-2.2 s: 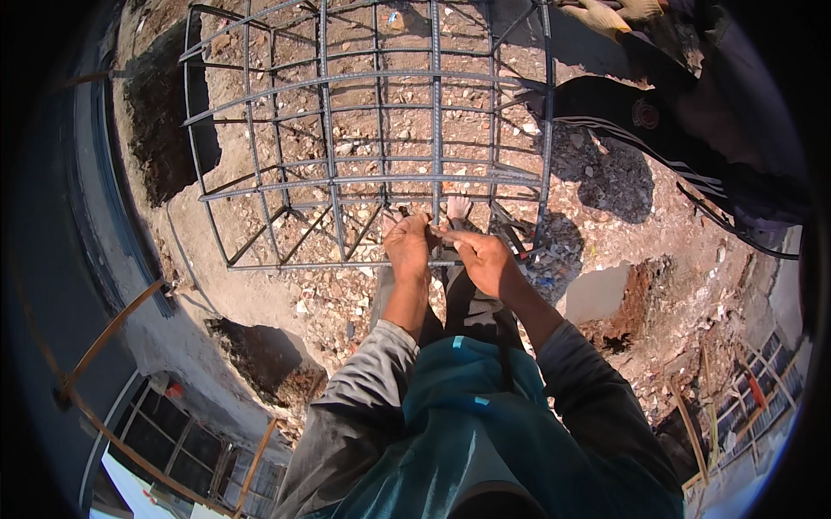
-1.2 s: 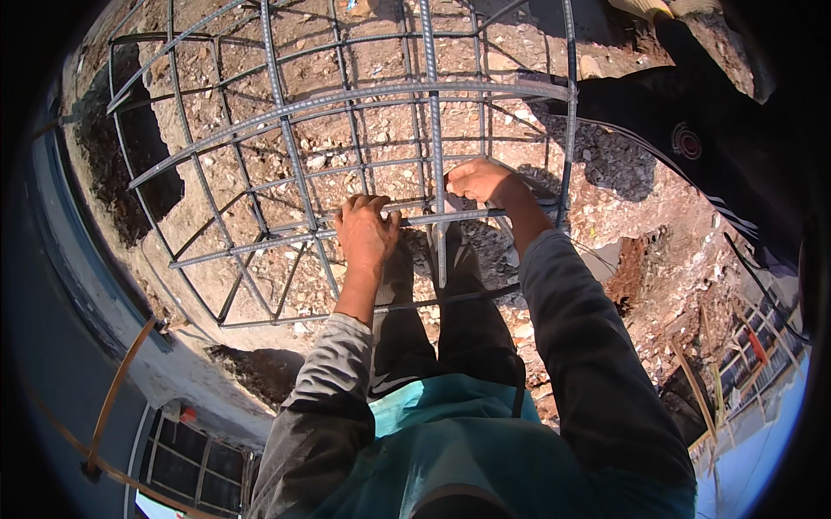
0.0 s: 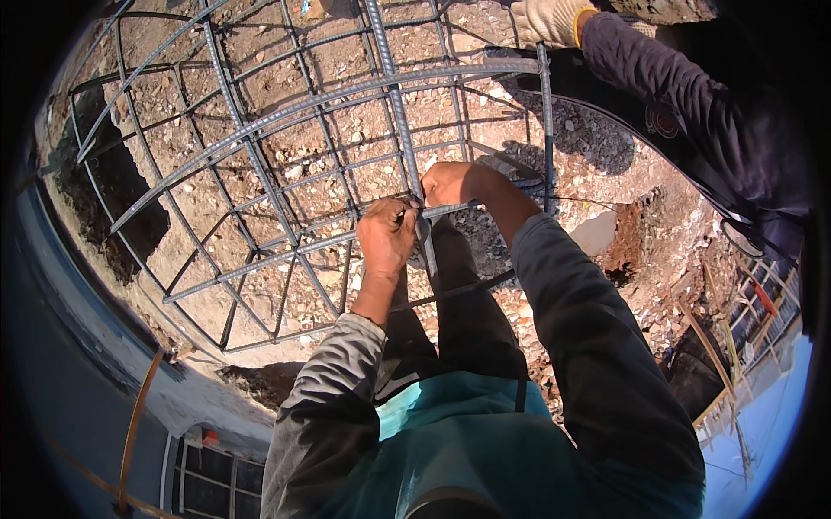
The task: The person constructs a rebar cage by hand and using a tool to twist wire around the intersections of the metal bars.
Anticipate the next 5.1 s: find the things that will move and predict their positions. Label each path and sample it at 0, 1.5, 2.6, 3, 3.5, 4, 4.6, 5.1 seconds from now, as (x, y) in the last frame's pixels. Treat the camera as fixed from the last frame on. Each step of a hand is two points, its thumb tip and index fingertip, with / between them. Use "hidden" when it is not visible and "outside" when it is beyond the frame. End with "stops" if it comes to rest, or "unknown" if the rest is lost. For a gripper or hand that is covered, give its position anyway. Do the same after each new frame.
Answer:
thin tie wire: (419, 204) (396, 235) (424, 196) (430, 191) (432, 193) (419, 204) (425, 204) (435, 200)
left hand: (412, 211)/(409, 209) (399, 208)/(395, 206) (399, 192)/(393, 196) (404, 205)/(402, 198) (411, 208)/(401, 203) (402, 205)/(393, 197) (413, 197)/(406, 192) (419, 202)/(414, 197)
right hand: (430, 204)/(434, 201) (411, 246)/(405, 235) (469, 214)/(458, 199) (470, 196)/(456, 194) (470, 202)/(463, 200) (446, 207)/(447, 202) (447, 204)/(449, 199) (453, 202)/(455, 198)

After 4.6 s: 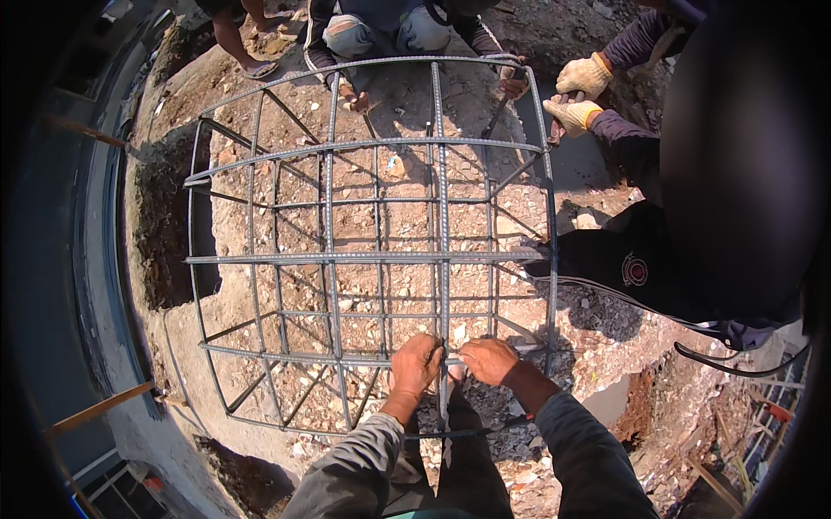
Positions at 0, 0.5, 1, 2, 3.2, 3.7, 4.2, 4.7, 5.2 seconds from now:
thin tie wire: (449, 356) (458, 354) (446, 360) (451, 367) (446, 371) (456, 348) (459, 355) (446, 358) (421, 385)
left hand: (441, 348)/(436, 342) (445, 353)/(442, 348) (442, 352)/(441, 347) (439, 368)/(441, 353) (446, 372)/(449, 339) (450, 357)/(457, 340) (450, 356)/(456, 339) (414, 349)/(410, 325) (392, 418)/(389, 397)
right hand: (466, 358)/(469, 355) (472, 357)/(474, 355) (451, 373)/(451, 374) (449, 369)/(442, 366) (449, 388)/(450, 380) (461, 346)/(473, 342) (466, 365)/(473, 367) (471, 355)/(467, 367) (462, 363)/(469, 358)

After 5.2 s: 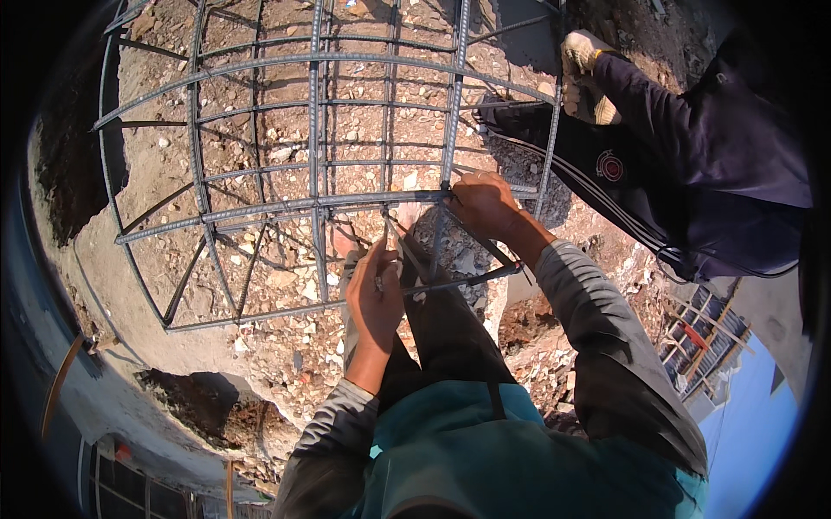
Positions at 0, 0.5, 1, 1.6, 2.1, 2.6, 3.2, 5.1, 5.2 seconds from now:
long black tying pliers with red bands: (495, 254) (503, 249) (546, 251) (551, 271) (598, 267) (492, 238) (482, 225) (509, 231) (517, 236)
thin tie wire: (413, 227) (405, 249) (370, 255) (438, 245) (432, 264) (445, 251) (453, 227) hidden hidden
left hand: (386, 271)/(382, 243) (389, 288)/(389, 267) (361, 263)/(359, 252) (426, 253)/(439, 244) (446, 285)/(444, 278) (461, 257)/(472, 268) (469, 239)/(481, 240) (504, 216)/(509, 216) (505, 215)/(511, 218)
right hand: (452, 203)/(461, 198) (514, 259)/(512, 271) (542, 283)/(546, 283) (542, 317)/(538, 303) (610, 305)/(607, 314) (513, 256)/(515, 258) (509, 242)/(508, 242) (535, 282)/(548, 238) (540, 282)/(544, 242)

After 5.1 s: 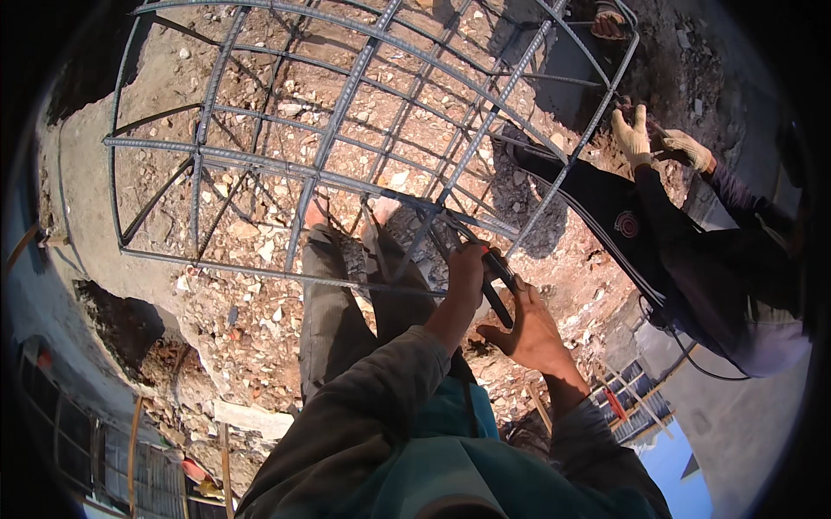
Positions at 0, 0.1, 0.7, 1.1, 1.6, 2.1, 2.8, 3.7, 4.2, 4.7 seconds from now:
long black tying pliers with red bands: (483, 261) (488, 266) (459, 265) (470, 279) (477, 274) (474, 279) (469, 284) (467, 275) (474, 279) (466, 276)
left hand: (482, 245)/(486, 246) (483, 244)/(487, 248) (468, 255)/(464, 262) (469, 241)/(472, 248) (474, 243)/(478, 248) (472, 243)/(472, 247) (470, 243)/(472, 250) (453, 229)/(470, 240) (464, 233)/(465, 239) (459, 230)/(451, 243)
right hand: (493, 315)/(517, 280) (495, 315)/(510, 280) (462, 319)/(456, 305) (479, 311)/(475, 311) (481, 301)/(489, 302) (478, 316)/(488, 302) (496, 301)/(474, 307) (467, 306)/(478, 298) (491, 304)/(495, 293) (461, 305)/(466, 289)

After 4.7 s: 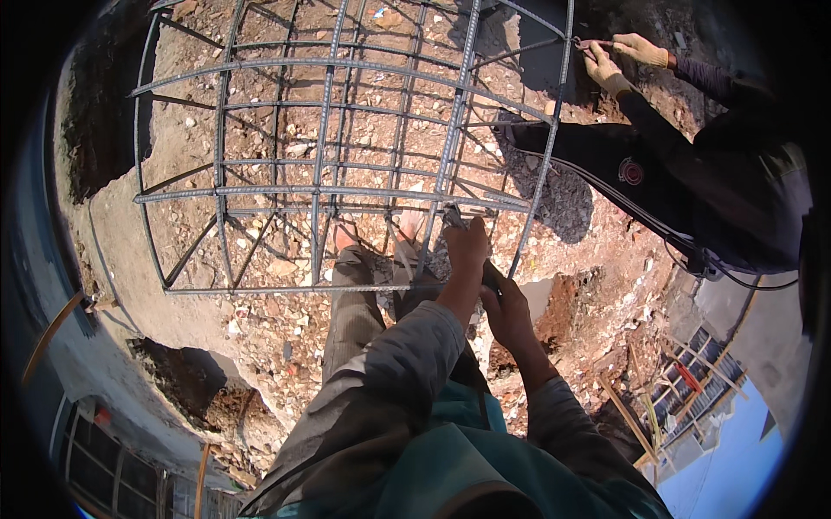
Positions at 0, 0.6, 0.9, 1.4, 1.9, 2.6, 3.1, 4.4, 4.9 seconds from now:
long black tying pliers with red bands: (478, 257) (447, 323) (437, 364) (519, 293) (490, 263) stops
thin tie wire: hidden hidden hidden hidden (367, 402) (427, 397) (453, 414) (365, 300) (317, 273)
left hand: (469, 219)/(466, 234) (429, 303)/(431, 294) (404, 334)/(406, 331) (301, 356)/(309, 359) (347, 383)/(351, 380) (404, 398)/(413, 389) (434, 416)/(439, 403) (289, 304)/(291, 293) (301, 281)/(303, 281)
right hand: (482, 287)/(485, 272) (438, 347)/(434, 331) (427, 362)/(421, 334) (510, 283)/(516, 273) (488, 269)/(495, 263) (440, 397)/(430, 388) (463, 412)/(453, 406) (384, 324)/(377, 309) (346, 277)/(335, 268)

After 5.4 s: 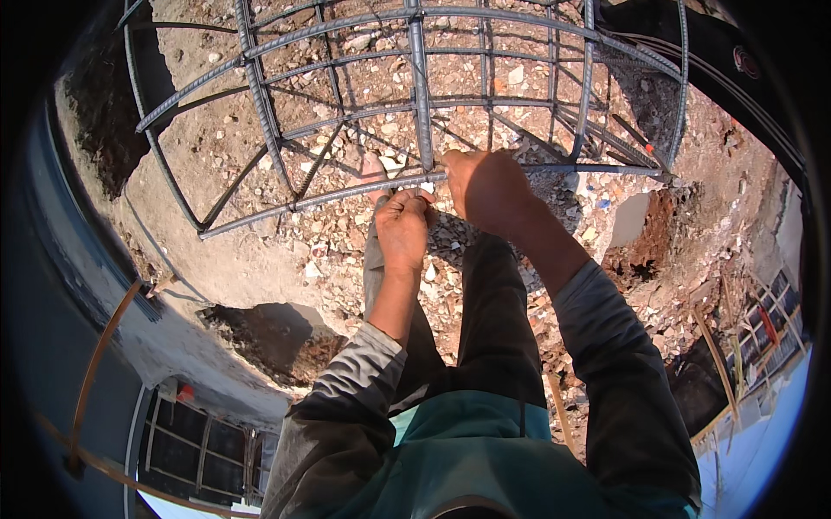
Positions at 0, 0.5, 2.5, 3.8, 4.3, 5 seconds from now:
long black tying pliers with red bands: (636, 147) (636, 147) (636, 147) (696, 206) (463, 229) (477, 226)
thin tie wire: (431, 184) (426, 192) (418, 205) (465, 234) (434, 221) (449, 190)
left hand: (417, 198)/(430, 201) (413, 199)/(426, 199) (397, 232)/(401, 249) (498, 280)/(488, 250) (434, 236)/(450, 251) (466, 209)/(486, 213)
right hand: (455, 175)/(451, 166) (433, 225)/(433, 204) (445, 182)/(423, 208) (693, 265)/(684, 251) (496, 244)/(500, 253) (505, 248)/(517, 244)

